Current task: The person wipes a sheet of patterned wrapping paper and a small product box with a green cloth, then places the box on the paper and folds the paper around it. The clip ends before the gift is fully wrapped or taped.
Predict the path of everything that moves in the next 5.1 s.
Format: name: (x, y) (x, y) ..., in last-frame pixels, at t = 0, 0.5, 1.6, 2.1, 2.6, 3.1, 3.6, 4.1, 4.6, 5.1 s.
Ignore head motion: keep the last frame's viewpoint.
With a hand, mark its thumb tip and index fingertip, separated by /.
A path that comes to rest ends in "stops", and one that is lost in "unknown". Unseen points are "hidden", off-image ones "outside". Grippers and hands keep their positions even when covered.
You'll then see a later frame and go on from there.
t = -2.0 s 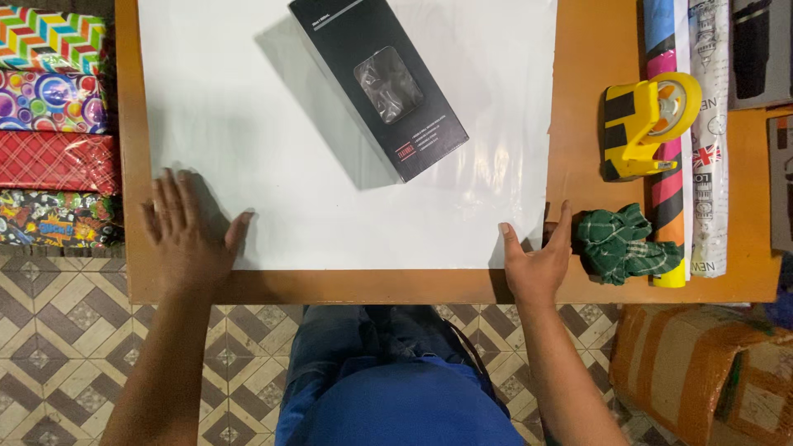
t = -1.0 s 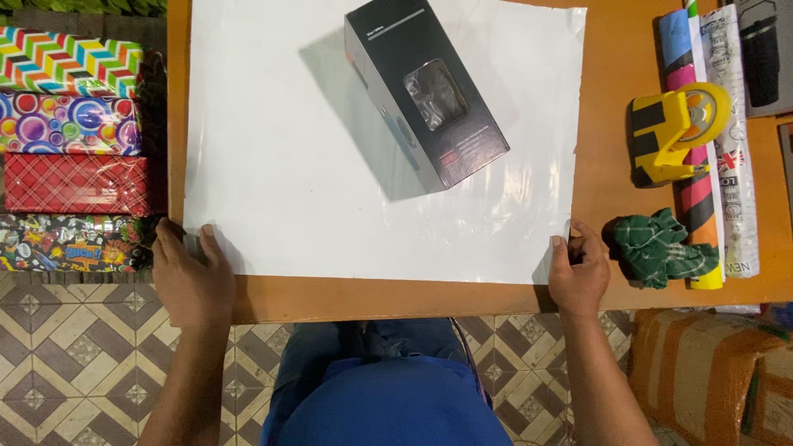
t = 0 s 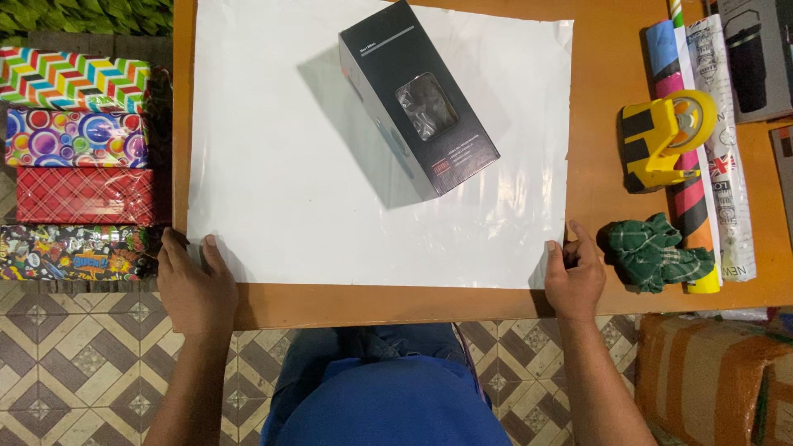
green patterned wrapping paper sheet with white back: (379, 149) (380, 152) (389, 164) (366, 152) (368, 156) (373, 160) (363, 160) (375, 157) (388, 131) (380, 143)
black product box: (418, 102) (418, 102) (418, 102) (418, 102) (380, 76) (372, 74) (355, 82) (366, 81) (384, 159) (436, 125)
left hand: (208, 241)/(165, 230) (219, 263)/(173, 240) (467, 210)/(457, 151) (459, 212)/(454, 155) (442, 217)/(444, 183) (387, 235)/(392, 198) (340, 228)/(300, 188) (334, 111)/(283, 63) (314, 168)/(305, 155) (299, 232)/(265, 203)
right hand: (551, 243)/(571, 226) (547, 238)/(556, 239) (558, 78)/(574, 86) (468, 130)/(468, 101) (413, 181)/(416, 136) (422, 181)/(415, 145) (439, 173)/(422, 144) (460, 169)/(444, 139) (432, 225)/(464, 143) (478, 222)/(512, 143)

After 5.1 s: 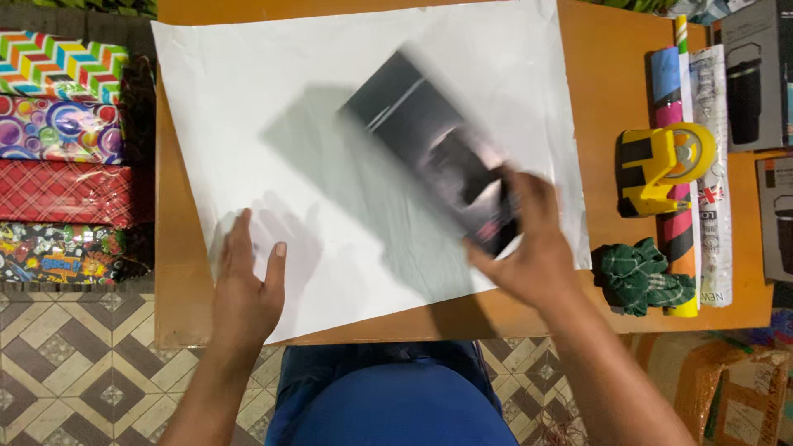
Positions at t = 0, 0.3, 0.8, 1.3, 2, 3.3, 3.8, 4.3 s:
green patterned wrapping paper sheet with white back: (372, 164) (390, 162) (387, 167) (350, 176) (380, 184) (401, 184) (405, 170) (397, 170)
black product box: (434, 151) (658, 75) (626, 93) stops
left hand: (280, 252)/(243, 217) (227, 331)/(175, 300) (244, 344)/(207, 311) (234, 354)/(241, 329) (365, 212)/(372, 167) (168, 286)/(167, 273) (192, 258)/(194, 250) (203, 234)/(206, 231)
right hand: (471, 250)/(511, 169) (643, 133)/(721, 88) (542, 202)/(569, 183) (443, 263)/(461, 218) (401, 334)/(407, 300) (509, 261)/(518, 265) (531, 232)/(533, 230) (524, 234)/(529, 228)

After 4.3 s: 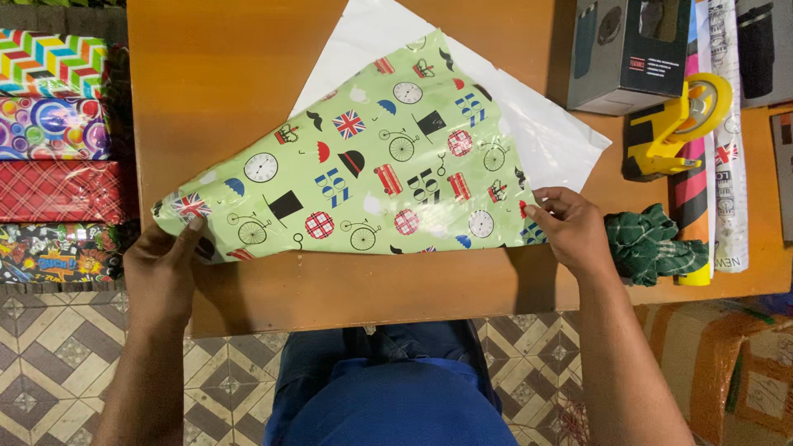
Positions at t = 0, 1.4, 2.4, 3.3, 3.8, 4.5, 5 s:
green patterned wrapping paper sheet with white back: (390, 149) (369, 149) stops
left hand: (197, 223)/(200, 220) (178, 247)/(175, 251) (210, 256)/(184, 229) (310, 242)/(290, 199) (305, 247)/(286, 197) (311, 238)/(287, 193) (399, 249)/(382, 200)
right hand: (526, 211)/(531, 205) (510, 205)/(527, 184) (513, 198)/(526, 180) (508, 203)/(525, 183) (282, 298)/(296, 229) (494, 231)/(526, 195) (425, 248)/(450, 201)

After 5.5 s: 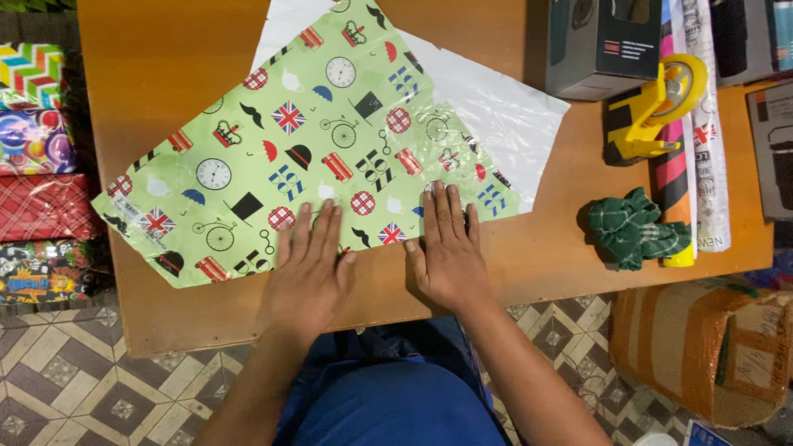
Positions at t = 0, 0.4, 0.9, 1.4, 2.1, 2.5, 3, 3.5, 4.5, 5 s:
green patterned wrapping paper sheet with white back: (341, 146) (341, 142) (339, 148) (343, 145) (322, 138) (293, 135) (290, 179) (282, 217) (302, 195) (286, 190)
black product box: (603, 45) (603, 45) (603, 45) (603, 45) (603, 45) (603, 45) (603, 45) outside (343, 208) hidden
left hand: (349, 257)/(330, 212) (227, 273)/(185, 234) (314, 288)/(290, 240) (315, 290)/(288, 242) (299, 219)/(269, 177) (387, 233)/(371, 177) (330, 284)/(314, 245) (266, 348)/(248, 317) (339, 311)/(323, 271) (257, 291)/(176, 285)
right hand: (410, 240)/(432, 193) (410, 243)/(432, 193) (326, 293)/(328, 234) (473, 244)/(490, 200) (405, 270)/(414, 258) (377, 303)/(377, 277) (593, 108)/(666, 76) (580, 80)/(657, 24) (351, 213)/(359, 154) (385, 153)/(374, 159)

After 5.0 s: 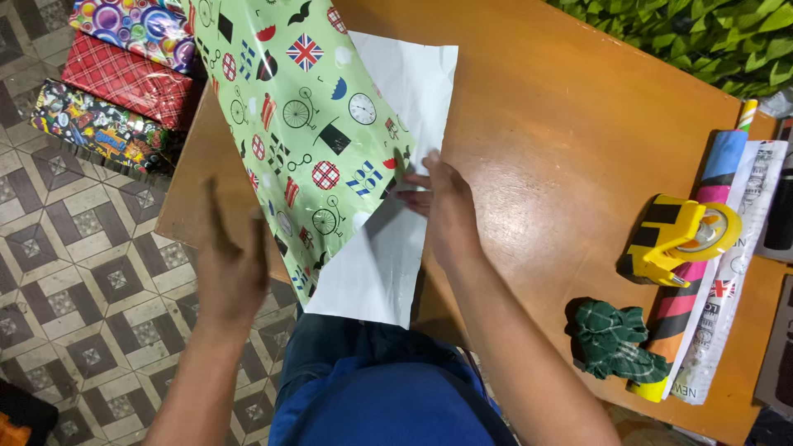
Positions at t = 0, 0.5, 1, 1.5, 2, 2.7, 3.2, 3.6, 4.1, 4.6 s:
green patterned wrapping paper sheet with white back: (335, 149) (359, 147) (370, 142) (399, 132) stops
left hand: (265, 209)/(210, 171) (407, 231)/(372, 164) (348, 194)/(296, 152) (352, 166)/(327, 140) (365, 164)/(334, 140) (367, 163)/(353, 146) (361, 160)/(351, 148) (364, 161)/(344, 146) (360, 155)/(345, 136) (362, 155)/(353, 142)
right hand: (430, 160)/(420, 163) (442, 154)/(443, 142) (480, 146)/(490, 129) (524, 135)/(539, 121) (545, 125)/(571, 117) (501, 166)/(493, 168) (465, 156)/(466, 146) (471, 154)/(472, 141) (443, 165)/(438, 160) (467, 171)/(454, 170)

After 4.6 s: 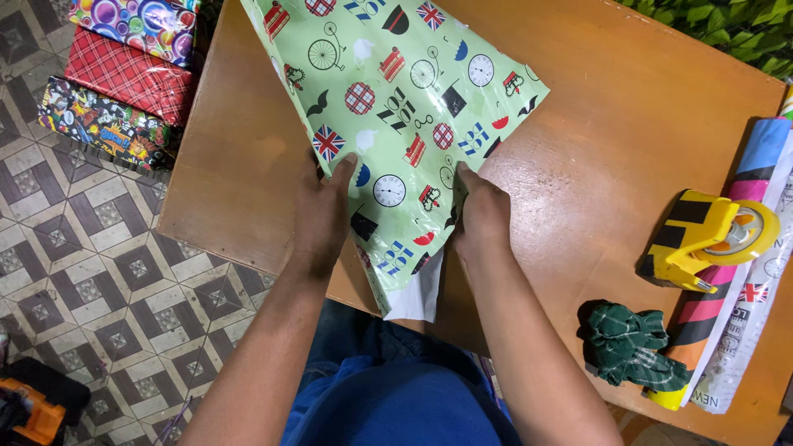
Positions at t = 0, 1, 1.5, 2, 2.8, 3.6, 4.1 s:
green patterned wrapping paper sheet with white back: (394, 126) (379, 128) (375, 133) (401, 137) (426, 150) (423, 160) (429, 164)
left hand: (350, 157)/(341, 143) (329, 156)/(336, 159) (319, 163)/(346, 154) (343, 169)/(371, 148) (367, 169)/(346, 151) (367, 188)/(373, 135) (431, 178)/(416, 131)
right hand: (465, 165)/(451, 164) (427, 184)/(412, 170) (441, 181)/(421, 172) (436, 181)/(435, 160) (444, 186)/(442, 171) (571, 172)/(574, 158) (506, 161)/(490, 168)

